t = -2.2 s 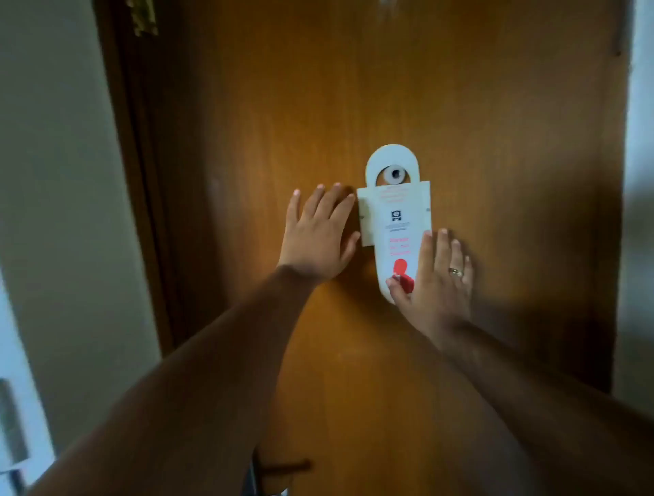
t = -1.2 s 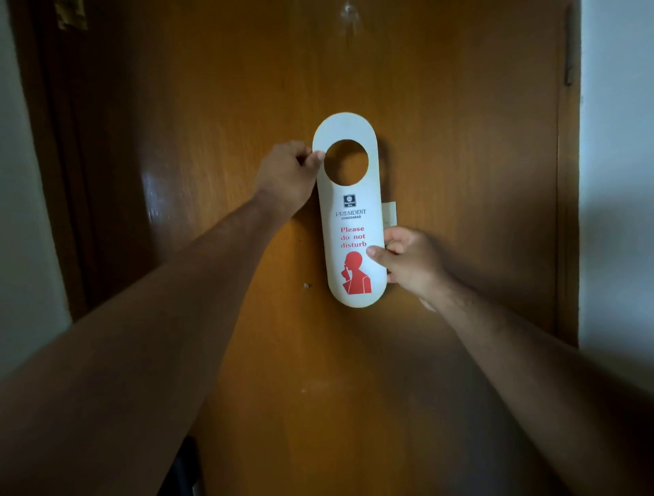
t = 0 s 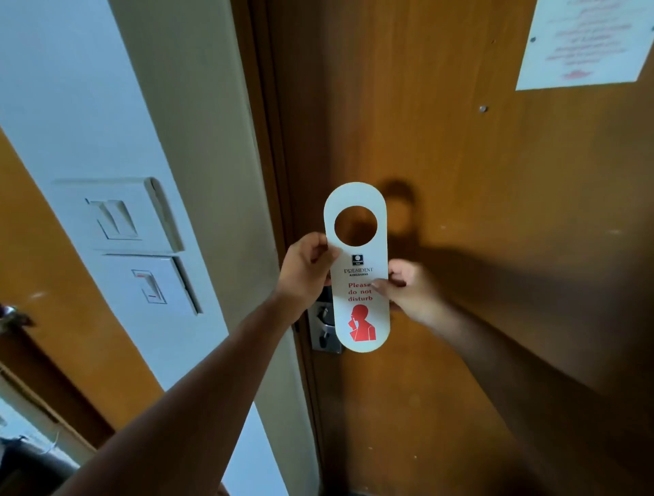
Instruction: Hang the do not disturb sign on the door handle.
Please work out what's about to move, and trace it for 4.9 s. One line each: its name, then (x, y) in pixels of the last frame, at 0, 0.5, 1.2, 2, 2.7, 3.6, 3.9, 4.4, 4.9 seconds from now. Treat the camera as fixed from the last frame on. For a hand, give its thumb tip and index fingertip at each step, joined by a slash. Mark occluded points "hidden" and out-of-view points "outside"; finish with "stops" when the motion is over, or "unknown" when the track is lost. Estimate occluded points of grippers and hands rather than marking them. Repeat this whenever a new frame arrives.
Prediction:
white do not disturb sign: (358, 268) (391, 272) (403, 280) (422, 339) outside outside outside outside outside
brown wooden door: (480, 225) (480, 225) (462, 241) (522, 300) (492, 407) hidden hidden hidden hidden
left hand: (335, 246)/(337, 248) (356, 321)/(357, 308) (365, 348)/(352, 352) (346, 413)/(348, 410) outside outside outside outside outside
right hand: (369, 283)/(370, 276) (400, 291)/(402, 282) (410, 299)/(415, 288) (433, 384)/(437, 361) outside unknown

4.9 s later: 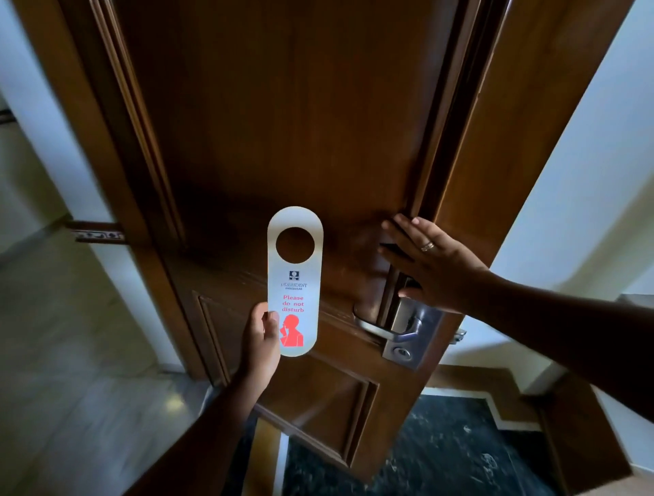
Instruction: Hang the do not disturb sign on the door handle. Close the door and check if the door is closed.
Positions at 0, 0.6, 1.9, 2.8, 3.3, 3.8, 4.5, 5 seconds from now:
white do not disturb sign: (294, 281) (315, 287) (370, 319) (412, 321) stops
brown wooden door: (317, 174) (313, 180) (323, 208) (323, 208) (323, 208) (317, 175) (299, 196) (243, 237)
left hand: (275, 312)/(271, 305) (295, 313)/(290, 306) (352, 325)/(357, 333) (389, 334)/(389, 335) (388, 306)/(384, 301) (424, 300)/(408, 308) (395, 355)/(382, 345) (314, 456)/(311, 430)
right hand: (399, 288)/(385, 239) (404, 309)/(393, 296) (369, 334)/(371, 334) (422, 334)/(422, 335) (471, 294)/(467, 297) (487, 185)/(504, 179) (492, 244)/(495, 220) (431, 260)/(419, 195)

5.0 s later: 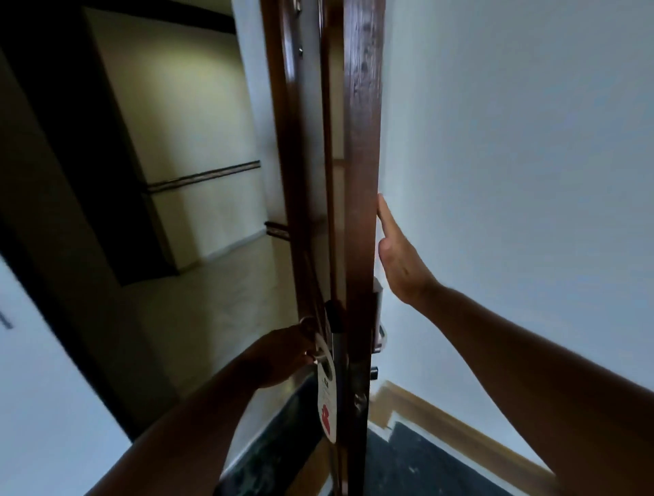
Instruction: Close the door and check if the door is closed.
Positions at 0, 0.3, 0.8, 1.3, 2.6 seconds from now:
brown wooden door: (332, 235) (283, 224) (213, 207) (187, 218) (169, 232)
left hand: (311, 359)/(316, 347) (240, 351)/(249, 332) (116, 261)/(63, 226) (94, 225)/(55, 192) (84, 208)/(30, 185)
right hand: (375, 234)/(374, 197) (265, 231)/(271, 194) (172, 247)/(178, 205) (165, 286)/(146, 255) (140, 319)/(143, 313)

